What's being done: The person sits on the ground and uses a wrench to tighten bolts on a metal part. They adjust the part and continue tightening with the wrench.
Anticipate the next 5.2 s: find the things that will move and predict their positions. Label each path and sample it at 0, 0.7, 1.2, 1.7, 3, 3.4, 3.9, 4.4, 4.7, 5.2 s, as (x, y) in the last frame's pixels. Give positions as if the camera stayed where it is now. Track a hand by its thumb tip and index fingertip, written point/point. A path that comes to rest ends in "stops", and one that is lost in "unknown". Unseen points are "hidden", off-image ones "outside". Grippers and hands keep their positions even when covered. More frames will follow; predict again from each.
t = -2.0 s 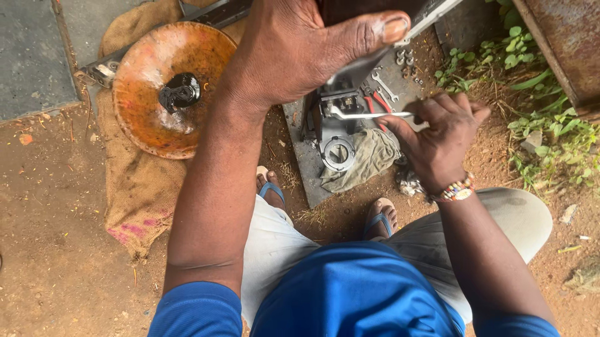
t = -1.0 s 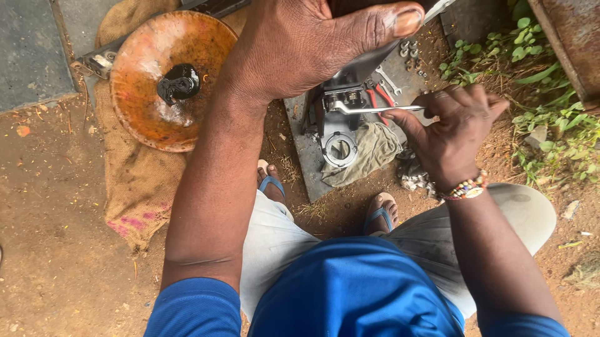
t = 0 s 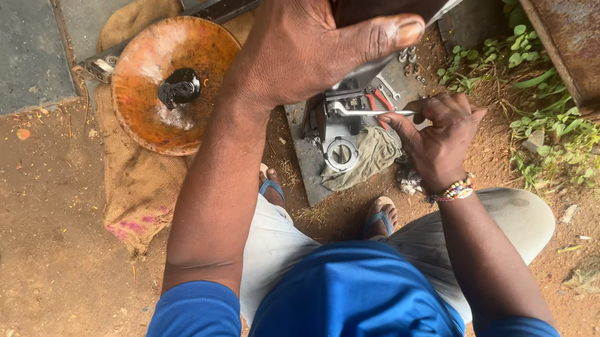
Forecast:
silver ring wrench: (379, 113) (391, 98) (384, 117) (395, 105) (402, 102) (386, 112) (393, 109) (388, 107) (378, 114) (392, 106)
left hand: (398, 44)/outside (396, 30)/(388, 7) (395, 33)/(381, 2) (392, 37)/(379, 2) (406, 37)/outside (413, 41)/outside (404, 41)/outside (403, 36)/outside (405, 40)/outside (404, 39)/outside
right hand: (383, 122)/(412, 121) (399, 117)/(427, 96) (384, 125)/(419, 115) (388, 120)/(419, 99) (392, 120)/(426, 102) (384, 119)/(416, 109) (392, 121)/(426, 109) (382, 115)/(414, 105) (387, 127)/(418, 124) (394, 118)/(425, 105)

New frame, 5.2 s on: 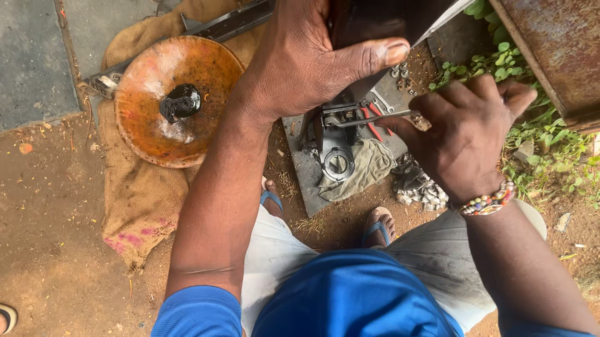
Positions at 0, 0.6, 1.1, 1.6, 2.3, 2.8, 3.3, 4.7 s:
silver ring wrench: (389, 116) (374, 128) (385, 115) (372, 127) (383, 115) (368, 129) (380, 116) (384, 125)
long black metal part with ring end: (354, 89) (348, 84) (351, 86) (348, 84) (348, 86) (349, 91) (344, 87) (344, 97)
left hand: (399, 54)/(383, 4) (389, 48)/(374, 6) (395, 55)/(375, 9) (382, 53)/outside (393, 49)/(372, 8) (387, 63)/(377, 3) (383, 54)/outside (387, 61)/(360, 5)
right hand: (391, 127)/(421, 115) (377, 135)/(409, 128) (383, 124)/(416, 113) (375, 138)/(403, 132) (381, 123)/(412, 110) (367, 136)/(396, 134) (381, 126)/(414, 115) (376, 136)/(415, 125)

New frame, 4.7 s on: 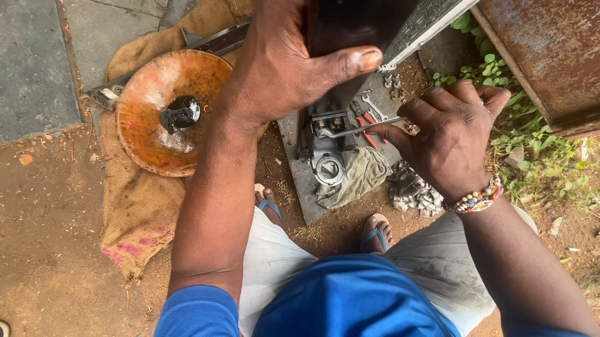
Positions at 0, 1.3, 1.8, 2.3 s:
silver ring wrench: (380, 124) (392, 119) (372, 128) (367, 122)
long black metal part with ring end: (339, 94) (345, 3) (357, 66) (331, 81)
left hand: (378, 60)/(351, 10) (386, 14)/outside (371, 1)/outside (369, 8)/outside
right hand: (372, 134)/(408, 123) (381, 123)/(419, 115) (370, 133)/(405, 128) (363, 128)/(400, 121)

